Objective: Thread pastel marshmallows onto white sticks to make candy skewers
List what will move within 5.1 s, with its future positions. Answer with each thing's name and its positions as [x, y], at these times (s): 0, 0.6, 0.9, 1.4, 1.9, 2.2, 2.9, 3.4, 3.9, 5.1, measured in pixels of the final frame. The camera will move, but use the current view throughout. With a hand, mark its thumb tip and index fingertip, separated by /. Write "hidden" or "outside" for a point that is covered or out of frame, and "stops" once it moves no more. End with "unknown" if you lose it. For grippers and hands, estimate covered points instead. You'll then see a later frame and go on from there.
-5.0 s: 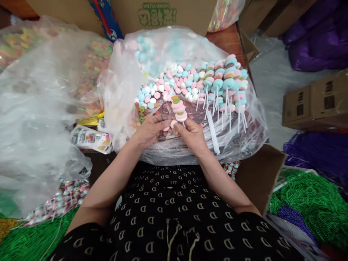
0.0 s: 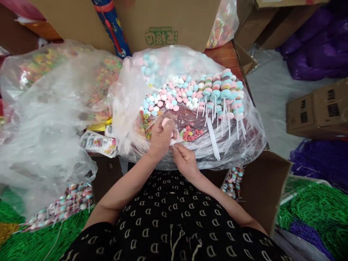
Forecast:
pink and white marshmallow skewer: [170, 130] [164, 128] [168, 118] [222, 87] [212, 84] [207, 82] [200, 88] stops
pink marshmallow: [166, 123] [165, 112] [164, 106] hidden hidden hidden hidden hidden hidden hidden
left hand: [175, 119]/[173, 119] [165, 104]/[163, 109] [171, 113]/[170, 111] [166, 120]/[162, 114] [164, 120]/[161, 114] [147, 110]/[159, 110] [150, 109]/[153, 93] [155, 143]/[161, 126] [117, 132]/[118, 129] [126, 132]/[124, 128]
right hand: [171, 148]/[166, 152] [169, 146]/[167, 154] [179, 139]/[177, 149] [226, 103]/[225, 93] unknown

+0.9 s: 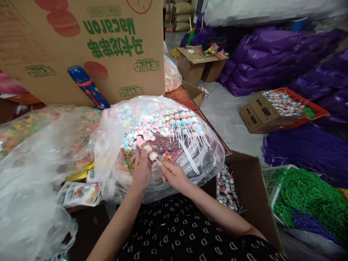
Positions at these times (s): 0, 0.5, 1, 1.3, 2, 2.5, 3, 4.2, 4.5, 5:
pink and white marshmallow skewer: [147, 149] [181, 117] [174, 117] [171, 116] [167, 121] stops
printed clear candy wrapper: hidden hidden hidden hidden hidden hidden hidden hidden [96, 178] [106, 162]
left hand: [145, 146]/[146, 144] [144, 153]/[141, 147] [142, 153]/[140, 148] [126, 148]/[137, 146] [127, 149]/[128, 135] [135, 176]/[139, 160] [100, 175]/[101, 171] [110, 173]/[108, 168] [103, 167]/[104, 169] [91, 171]/[91, 174]
right hand: [158, 166]/[159, 175] [186, 129]/[185, 121] unknown

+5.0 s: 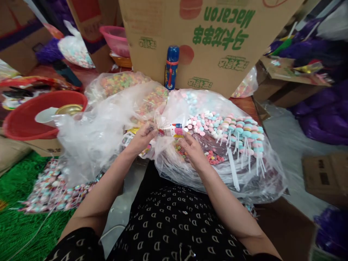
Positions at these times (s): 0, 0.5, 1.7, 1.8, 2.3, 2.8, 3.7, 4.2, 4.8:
pink and white marshmallow skewer: [226, 123] [226, 123] [226, 123] [226, 123] [226, 123] [226, 123] [226, 123] [223, 128] [217, 154]
printed clear candy wrapper: [170, 130] [203, 145] [199, 150] [199, 151] [203, 153] [204, 152] [200, 148] stops
gold twist tie: hidden [201, 142] [200, 142] [200, 141] [198, 139] [196, 136] [200, 132] hidden hidden
left hand: [159, 131]/[154, 133] [202, 149]/[200, 148] [201, 144]/[194, 149] [203, 144]/[191, 150] [204, 151]/[195, 155] [204, 144]/[196, 149] [194, 131]/[185, 138] [191, 133]/[184, 137] [197, 137]/[189, 142]
right hand: [178, 139]/[174, 133] [205, 144]/[204, 151] [204, 143]/[204, 153] [208, 143]/[208, 156] [210, 146]/[209, 154] [215, 143]/[215, 159] [211, 131]/[211, 131] [227, 151]/[220, 151] [233, 170]/[227, 171]

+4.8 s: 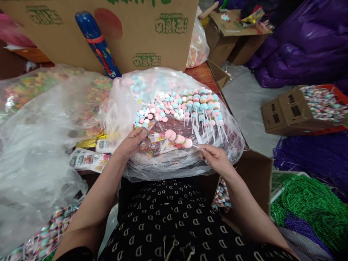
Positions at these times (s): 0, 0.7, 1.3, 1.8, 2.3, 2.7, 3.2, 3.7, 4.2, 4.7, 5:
pink and white marshmallow skewer: [179, 139] [154, 128] [176, 110] [174, 126] stops
printed clear candy wrapper: [156, 142] [167, 145] [165, 143] [161, 141] [166, 146] [168, 143] [166, 143] [166, 141] [167, 146] [161, 143] [152, 136]
left hand: [148, 133]/[147, 138] [164, 144]/[160, 148] [158, 136]/[152, 144] [154, 140]/[152, 145] [163, 145]/[159, 150] [161, 147]/[156, 149] [158, 138]/[152, 142] [156, 131]/[152, 138] [158, 136]/[156, 145] [138, 119]/[138, 138] [138, 122]/[138, 140]
right hand: [198, 149]/[194, 151] [176, 141]/[172, 142] [187, 133]/[182, 135] [187, 140]/[182, 138] [167, 155]/[164, 152] [172, 147]/[169, 145] [179, 137]/[179, 147] [177, 150]/[172, 139] [166, 154]/[159, 148] [182, 138]/[181, 138] [184, 135]/[181, 137]

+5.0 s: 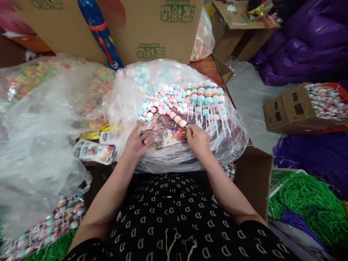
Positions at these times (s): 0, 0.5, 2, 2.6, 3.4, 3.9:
pink and white marshmallow skewer: [176, 118] [183, 128] [186, 137] [182, 141] [175, 136] [169, 135]
printed clear candy wrapper: [156, 128] [156, 126] [161, 131] [166, 136] [168, 132] [164, 130]
left hand: [142, 113]/[142, 132] [142, 110]/[143, 127] [154, 116]/[151, 127] [157, 123]/[155, 131] [149, 115]/[160, 114] [167, 115]/[163, 107]
right hand: [187, 129]/[184, 131] [197, 140]/[194, 139] [208, 146]/[202, 148] [198, 150]/[198, 151] [189, 148]/[186, 151] [183, 152]/[177, 152]

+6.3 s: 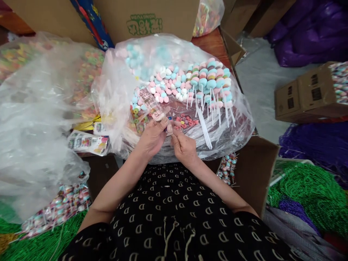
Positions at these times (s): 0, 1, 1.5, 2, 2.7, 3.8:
pink and white marshmallow skewer: [154, 107] [178, 117] [154, 110] [20, 124] [40, 124] [46, 121]
printed clear candy wrapper: [152, 105] [178, 117] [154, 110] [16, 122] [38, 123] [44, 120]
left hand: [174, 118]/[173, 109] [170, 129]/[171, 130] [148, 127]/[150, 134] [50, 132]/[56, 138] [58, 130]/[68, 138] [61, 126]/[73, 136]
right hand: [171, 136]/[165, 130] [161, 123]/[165, 120] [137, 122]/[144, 114] [98, 122]/[101, 126] [113, 112]/[117, 115] [108, 114]/[110, 120]

